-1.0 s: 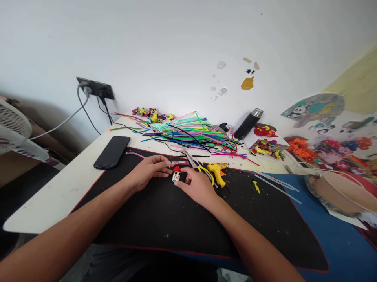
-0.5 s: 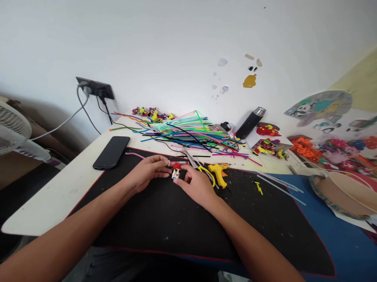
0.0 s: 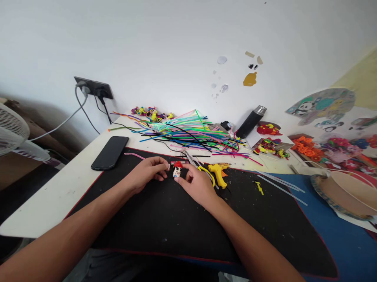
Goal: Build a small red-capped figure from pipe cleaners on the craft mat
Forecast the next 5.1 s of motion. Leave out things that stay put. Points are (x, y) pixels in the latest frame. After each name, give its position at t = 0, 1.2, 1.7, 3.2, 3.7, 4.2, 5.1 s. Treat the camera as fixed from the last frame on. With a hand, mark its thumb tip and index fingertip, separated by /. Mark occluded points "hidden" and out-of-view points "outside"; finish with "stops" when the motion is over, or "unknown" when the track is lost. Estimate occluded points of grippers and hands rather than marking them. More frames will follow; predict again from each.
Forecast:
left hand: (173, 166)/(169, 169) (175, 170)/(171, 171) (175, 170)/(172, 172) (175, 170)/(172, 172) (176, 173)/(175, 164) (177, 176)/(177, 169) (175, 179)/(175, 175)

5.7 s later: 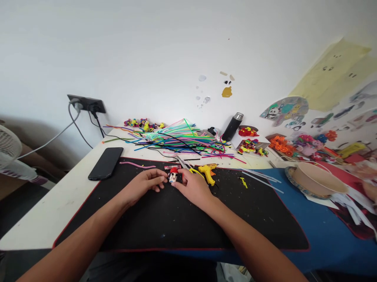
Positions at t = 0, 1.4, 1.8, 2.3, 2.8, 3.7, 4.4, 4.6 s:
left hand: (168, 178)/(167, 177) (168, 185)/(169, 169) stops
right hand: (173, 184)/(176, 172) (170, 185)/(171, 173) (174, 181)/(172, 177) stops

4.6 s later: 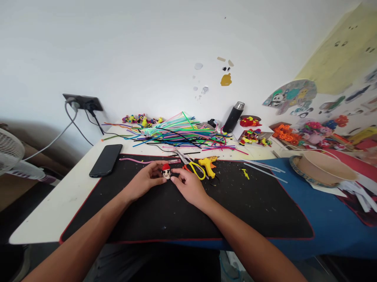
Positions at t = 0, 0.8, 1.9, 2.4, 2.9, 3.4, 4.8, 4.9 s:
small red-capped pipe cleaner figure: (167, 172) (167, 171) (172, 165) stops
left hand: (168, 179)/(169, 164) (168, 179)/(169, 163) (169, 173)/(168, 166) (167, 171)/(167, 169) (167, 168)/(167, 171) (168, 169)/(167, 172) (164, 165)/(163, 167) (163, 164)/(163, 167)
right hand: (172, 178)/(170, 171) (174, 177)/(172, 170) (173, 170)/(173, 172) stops

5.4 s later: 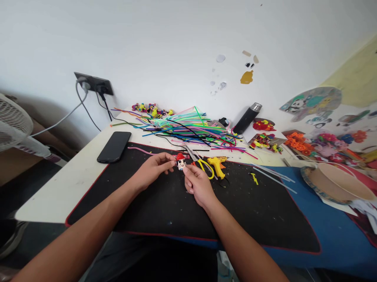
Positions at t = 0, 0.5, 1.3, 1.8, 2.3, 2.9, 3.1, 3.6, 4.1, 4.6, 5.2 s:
small red-capped pipe cleaner figure: (181, 161) (180, 162) (180, 162) (180, 163) (189, 158) (190, 158) (189, 159) (179, 162) (172, 150) (181, 139) (179, 141)
left hand: (177, 163)/(176, 163) (179, 164)/(175, 164) (179, 167)/(175, 165) (181, 167)/(176, 168) (181, 168)/(179, 170) (180, 170)/(178, 171) (180, 170)/(178, 171) (178, 172)/(176, 147) (169, 162)/(168, 132) (180, 153)/(178, 129) (180, 151)/(179, 132)
right hand: (184, 167)/(181, 169) (183, 168)/(181, 171) (182, 168)/(180, 171) (183, 168)/(181, 171) (191, 165)/(189, 171) (193, 164)/(187, 167) (192, 164)/(186, 167) (182, 168)/(181, 172) (173, 154)/(173, 158) (182, 144)/(181, 148) (182, 146)/(179, 149)

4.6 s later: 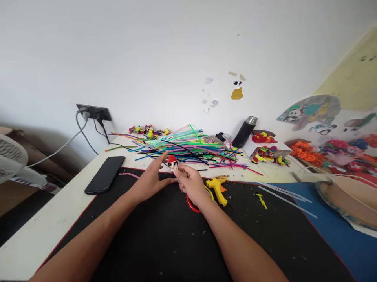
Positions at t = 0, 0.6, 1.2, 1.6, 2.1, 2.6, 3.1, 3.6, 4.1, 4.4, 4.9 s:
small red-capped pipe cleaner figure: (173, 163) (170, 165) (168, 168) (168, 168) (169, 168) (165, 173) stops
left hand: (173, 178)/(170, 151) (173, 176)/(171, 155) (171, 175)/(170, 159) (171, 176)/(171, 160) (170, 178)/(172, 159) (161, 162)/(162, 168) (163, 165)/(161, 171) stops
right hand: (173, 169)/(174, 173) (172, 172)/(171, 174) (170, 174)/(170, 176) (168, 175)/(169, 177) (169, 175)/(169, 177) (165, 180)/(166, 179) stops

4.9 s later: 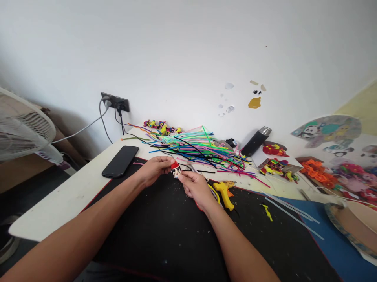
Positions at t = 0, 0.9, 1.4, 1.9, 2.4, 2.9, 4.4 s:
small red-capped pipe cleaner figure: (176, 169) (181, 167) (180, 166) (168, 156) (173, 169) stops
left hand: (177, 161)/(174, 167) (183, 183)/(187, 159) (182, 174)/(186, 161) (171, 163)/(173, 153) (172, 176)/(176, 165) (174, 177)/(177, 166) (172, 176)/(176, 160)
right hand: (178, 176)/(176, 175) (182, 171)/(180, 172) (181, 171)/(180, 172) (184, 170)/(180, 171) (185, 169)/(181, 170) (184, 170)/(180, 171) (183, 170)/(180, 173)

